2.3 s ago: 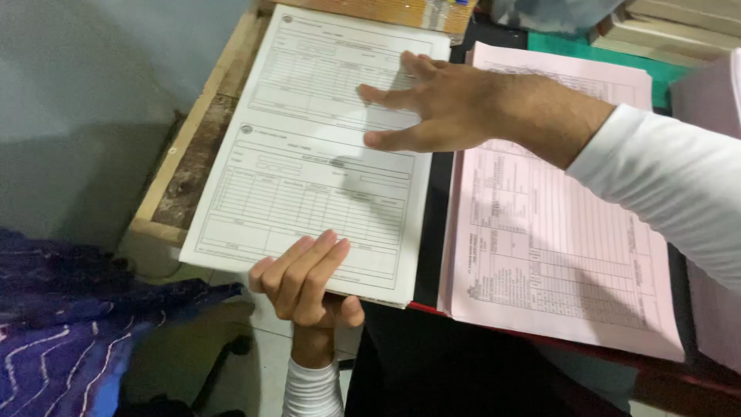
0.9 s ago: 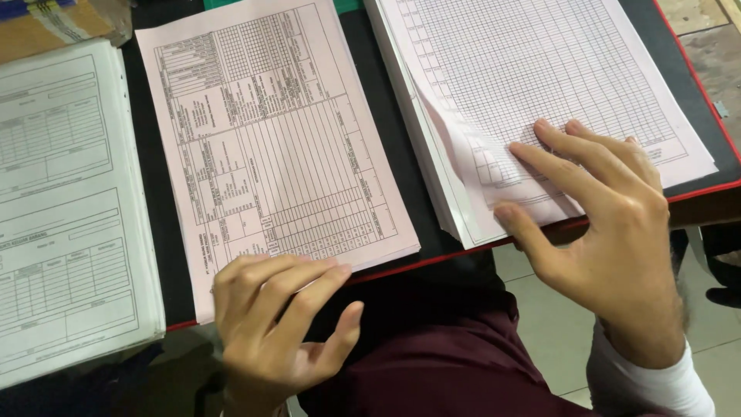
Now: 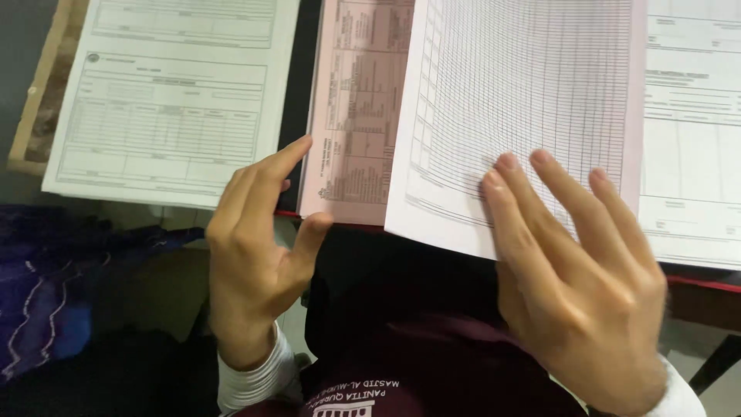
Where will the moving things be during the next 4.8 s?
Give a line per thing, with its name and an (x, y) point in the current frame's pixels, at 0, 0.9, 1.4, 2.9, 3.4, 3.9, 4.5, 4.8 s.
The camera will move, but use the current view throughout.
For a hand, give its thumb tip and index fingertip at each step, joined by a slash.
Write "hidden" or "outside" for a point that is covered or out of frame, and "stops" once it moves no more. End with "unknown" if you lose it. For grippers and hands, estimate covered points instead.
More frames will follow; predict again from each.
pink sheet with dense grid: (521, 87) (423, 70) (439, 69) (430, 66) (431, 57) (402, 72) stops
left hand: (328, 217)/(309, 147) (358, 220)/(331, 169) (368, 221)/(343, 158) unknown
right hand: (503, 215)/(485, 184) (429, 237)/(462, 168) (452, 232)/(483, 179) (452, 229)/(479, 186) (447, 224)/(485, 170) (444, 237)/(475, 187) (451, 243)/(470, 185) (445, 260)/(472, 181)

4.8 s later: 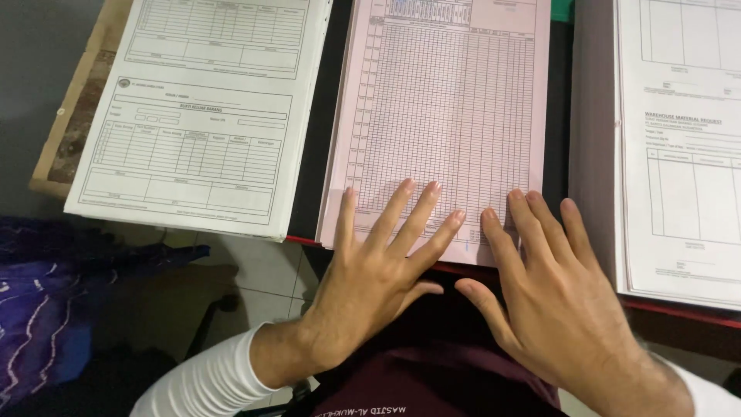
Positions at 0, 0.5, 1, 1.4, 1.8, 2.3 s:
left hand: (443, 285)/(460, 212) (429, 293)/(449, 227) (424, 299)/(451, 221) (435, 288)/(442, 214) (421, 257)/(410, 188) (589, 232)/(645, 230)
right hand: (459, 287)/(486, 212) (439, 241)/(436, 155) (443, 143)/(434, 28) (547, 269)/(540, 163) (588, 268)/(614, 195) (730, 288)/(720, 174)

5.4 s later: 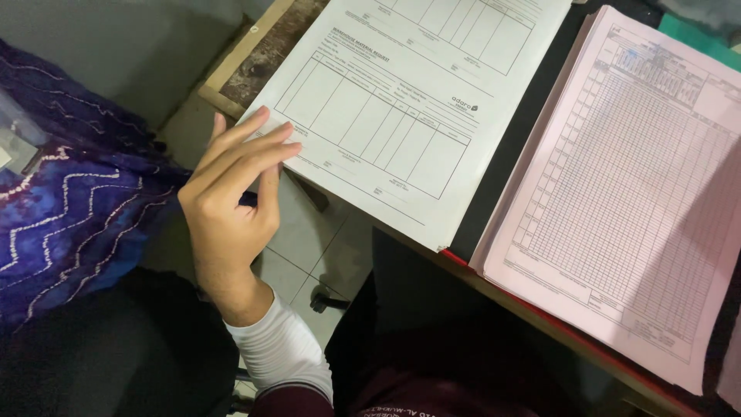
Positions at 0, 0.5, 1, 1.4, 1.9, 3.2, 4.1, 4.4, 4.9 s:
white warehouse material request form: (411, 70) (412, 67) (392, 68) stops
pink form with ink smudges: hidden hidden (740, 220) (615, 195) (590, 181) (559, 179) stops
purple stock issue note: hidden hidden hidden hidden hidden hidden outside (717, 378) outside
left hand: (274, 148)/(300, 152) (313, 172)/(295, 123) (300, 173)/(268, 114) (500, 381)/(504, 262) (463, 290)/(474, 229) (454, 278)/(448, 237) (444, 274)/(439, 217) (449, 279)/(446, 226) (468, 289)/(464, 255)

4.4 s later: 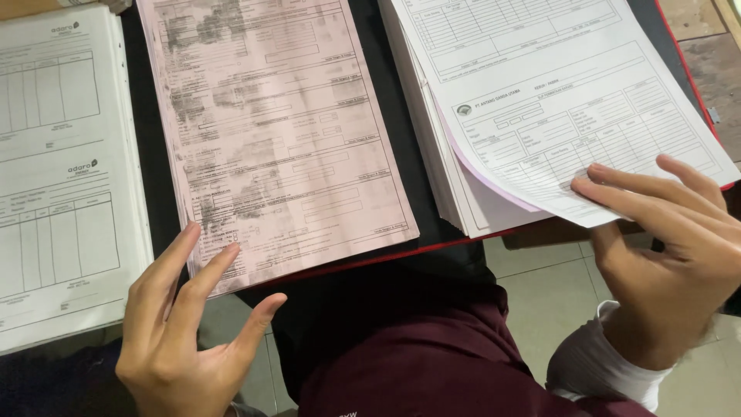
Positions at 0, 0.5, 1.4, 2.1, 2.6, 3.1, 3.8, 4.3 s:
white form with round logo and tables: (544, 81) (550, 82) (122, 198) outside (33, 190) (34, 211) stops
purple stock issue note: (492, 185) (478, 147) (478, 147) (478, 147) (478, 147) (478, 147) (460, 149) (324, 169)
left hand: (278, 283)/(229, 249) (297, 278)/(259, 260) (70, 330)/(32, 333) outside (0, 338)/outside (114, 372)/(97, 350) (336, 294)/(327, 275) (287, 274)/(285, 272)
right hand: (605, 194)/(583, 182) (645, 210)/(598, 189) (370, 278)/(366, 276) (496, 182)/(496, 174) unknown

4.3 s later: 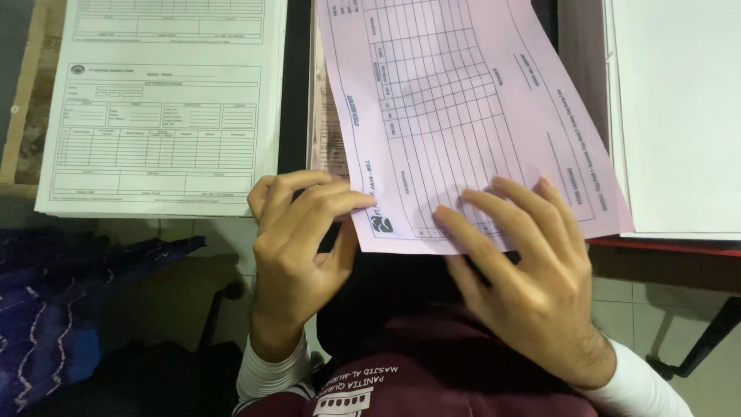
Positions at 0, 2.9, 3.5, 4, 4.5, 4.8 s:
purple stock issue note: (452, 98) (442, 72) stops
blank white sheet: (683, 93) (683, 93) outside outside (707, 86) (703, 101)
pink checklist form: hidden hidden (637, 145) (587, 166) (541, 187) (543, 201)
right hand: (448, 234)/(443, 212) (527, 364)/(548, 340) (664, 224)/(720, 178) outside (700, 234)/(669, 228) (696, 277)/(640, 227)

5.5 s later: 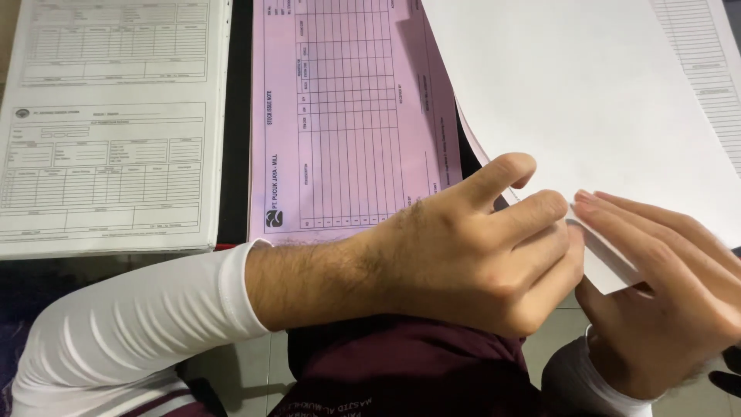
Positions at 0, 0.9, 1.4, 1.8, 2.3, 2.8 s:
blank white sheet: (573, 98) (250, 209) (167, 149) (148, 140) (100, 145) (113, 142)
pink checklist form: (477, 145) (434, 128) (394, 113) (384, 111) (375, 103) (372, 109)
left hand: (554, 224)/(541, 239) (75, 305)/(65, 291) (25, 223)/(31, 213) (24, 241)/(19, 202) (98, 271)/outside (114, 257)/(1, 200)
right hand: (583, 208)/(582, 209) (555, 206)/(580, 174) (545, 223)/(511, 185) (462, 242)/(422, 220) (420, 235)/(422, 213) (414, 235)/(415, 214)

